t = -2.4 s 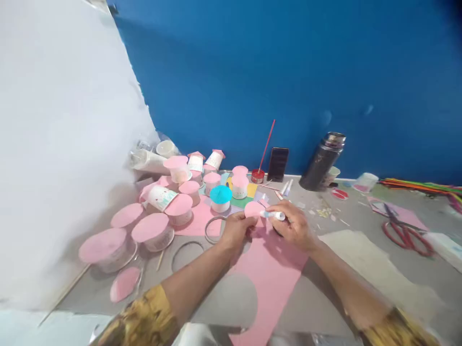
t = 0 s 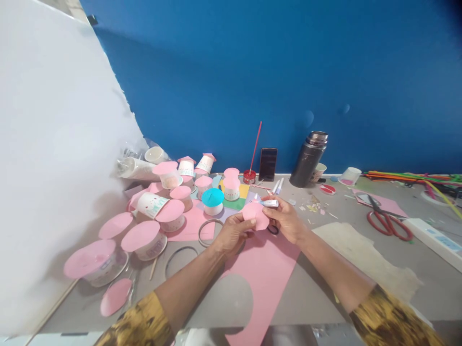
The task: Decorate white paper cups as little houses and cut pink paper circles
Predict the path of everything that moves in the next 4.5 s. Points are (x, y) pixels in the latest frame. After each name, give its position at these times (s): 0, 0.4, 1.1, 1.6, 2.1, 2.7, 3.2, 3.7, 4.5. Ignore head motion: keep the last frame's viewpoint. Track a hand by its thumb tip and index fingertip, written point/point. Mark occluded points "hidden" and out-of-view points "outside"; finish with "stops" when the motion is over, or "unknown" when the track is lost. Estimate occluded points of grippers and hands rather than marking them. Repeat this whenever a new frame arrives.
pink paper circle: (256, 215) (257, 212) (247, 223) (247, 225) (250, 229) (250, 229) (246, 223) (253, 211) (257, 221)
small white glue bottle: (271, 204) (273, 202) (290, 192) (303, 180) (306, 183) (303, 192) stops
left hand: (259, 220)/(260, 219) (257, 218)/(258, 213) (235, 198)/(254, 206) (248, 215)/(253, 214) (251, 227)/(254, 217) (253, 228)/(257, 224) (249, 220)/(250, 215) (238, 200)/(242, 207) (85, 149)/(85, 151)
right hand: (262, 208)/(263, 201) (263, 206)/(264, 199) (282, 193)/(281, 188) (300, 185)/(302, 184) (299, 185)/(303, 187) (300, 198)/(300, 196) (273, 219)/(257, 210) (263, 214)/(264, 214) (266, 218)/(265, 216)

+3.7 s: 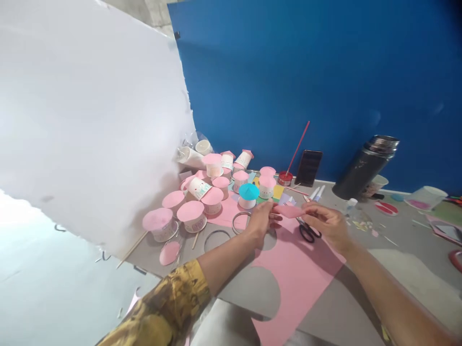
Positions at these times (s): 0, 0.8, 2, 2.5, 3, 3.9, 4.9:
pink paper circle: (289, 210) (293, 222) (290, 239) (290, 239) (291, 235) stops
plain white paper cup: hidden hidden hidden hidden hidden (201, 143) (202, 124)
left hand: (275, 197)/(277, 205) (169, 135)/(169, 136) (217, 149)/(216, 145) (209, 151)/(206, 147) (209, 151)/(206, 146) (208, 149)/(205, 144) (209, 126)/(203, 118)
right hand: (301, 216)/(301, 216) (304, 220)/(301, 219) (297, 230)/(299, 240) (298, 232)/(299, 239) (299, 231)/(298, 234) (301, 227)/(299, 229) (300, 228)/(298, 229)

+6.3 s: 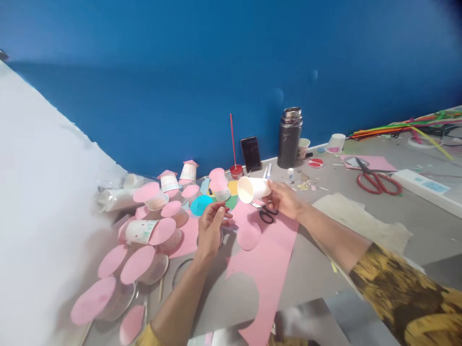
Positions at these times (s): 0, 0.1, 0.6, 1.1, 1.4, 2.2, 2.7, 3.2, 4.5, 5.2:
plain white paper cup: (253, 189) (253, 191) (248, 198) (246, 204) (239, 200) (190, 242) (198, 218) stops
white cup with blue paper roof: (202, 207) (202, 207) (202, 207) (202, 207) (202, 207) (202, 207) (207, 205) (217, 203) (237, 203) (227, 206)
left hand: (224, 206)/(224, 205) (224, 205)/(225, 207) (232, 211)/(234, 213) (237, 213)/(233, 217) (232, 214)/(230, 216) (183, 240)/(181, 247) (215, 208)/(200, 196) (216, 207)/(206, 178) (236, 210)/(236, 209) (224, 208)/(226, 204)
right hand: (266, 181)/(260, 187) (266, 182)/(260, 187) (257, 198)/(253, 185) (253, 209)/(250, 189) (270, 246)/(264, 248) (256, 222)/(252, 219) (256, 221)/(255, 218) (250, 221)/(247, 218) (247, 217)/(249, 223) (248, 235)/(239, 222)

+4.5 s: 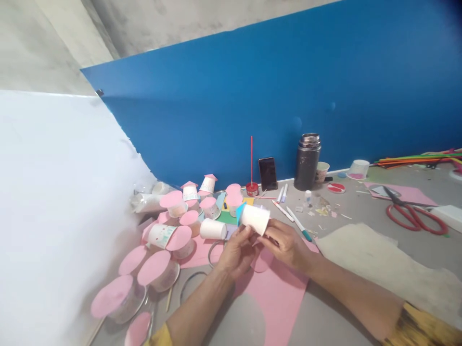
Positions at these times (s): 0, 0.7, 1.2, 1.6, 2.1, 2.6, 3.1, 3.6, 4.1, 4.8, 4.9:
pink paper circle: (262, 259) (260, 256) (254, 240) (250, 228) (246, 214) (233, 224) stops
white cup with blue paper roof: (253, 219) (244, 221) (258, 235) (263, 246) (274, 270) (261, 240) (259, 237) (254, 231) (246, 227) (240, 222) (240, 222)
white marker with pink tip: (283, 210) (283, 210) (283, 210) (283, 210) (283, 210) (283, 210) (283, 210) (283, 210) (283, 210) (283, 210) (276, 203)
left hand: (252, 226)/(251, 225) (241, 222)/(242, 219) (261, 245)/(259, 229) (261, 261)/(268, 237) (260, 263)/(281, 260) (258, 235)/(265, 235) (256, 232)/(264, 230) (246, 226)/(258, 223) (239, 221)/(246, 218) (231, 217)/(243, 213) (232, 217)/(246, 214)
right hand: (262, 235)/(264, 242) (261, 255)/(253, 240) (265, 260)/(251, 245) (263, 248)/(259, 238) (245, 210)/(246, 206) (296, 195)/(299, 202) (295, 224)/(300, 217) (300, 218)/(292, 206) (301, 221)/(293, 221) (285, 211)/(288, 209) (280, 210)/(283, 205)

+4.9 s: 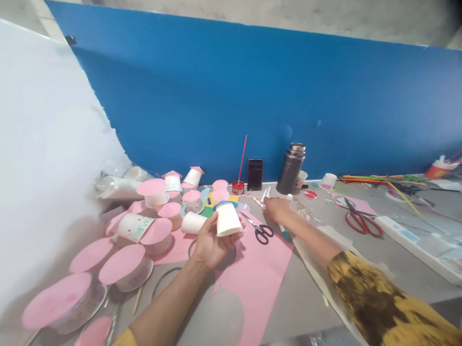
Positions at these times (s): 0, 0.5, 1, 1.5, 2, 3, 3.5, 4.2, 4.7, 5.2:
white cup with blue paper roof: (227, 218) (232, 221) (234, 224) (235, 226) stops
white marker with pink tip: (260, 204) (265, 195) (265, 214) (256, 226) (253, 228) (256, 228) (258, 224) (255, 230) (258, 223) (258, 227)
left hand: (220, 213)/(233, 210) (223, 214)/(234, 213) (227, 216)/(236, 218) (230, 218)/(236, 221) (230, 218)/(236, 221) (231, 219)/(238, 221) stops
right hand: (262, 210)/(265, 206) (271, 207)/(262, 195) (271, 217)/(266, 215) (262, 232)/(259, 230) (260, 233)/(258, 233) (261, 232)/(259, 231) (262, 227)/(260, 227) (260, 234)/(258, 234) (262, 228)/(259, 228) (261, 231)/(256, 230)

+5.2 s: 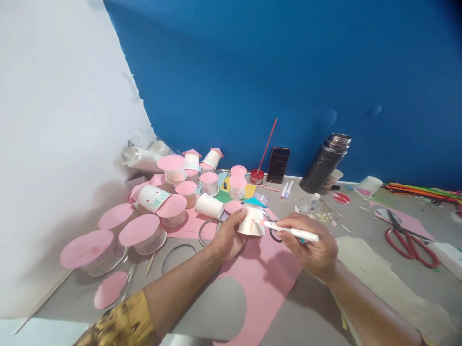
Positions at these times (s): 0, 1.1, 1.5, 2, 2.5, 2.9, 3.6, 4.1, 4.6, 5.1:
white marker with pink tip: (290, 231) (292, 229) (294, 228) (295, 230) (297, 229) (295, 233) (297, 227) (295, 230) (290, 241) (302, 226)
right hand: (281, 229)/(275, 227) (284, 226)/(280, 226) (286, 225)/(283, 226) (287, 226)/(286, 228) (291, 225)/(288, 228) (288, 230)/(285, 234) (290, 224)/(286, 228) (285, 227)/(282, 230) (281, 240)/(277, 243) (294, 222)/(292, 228)

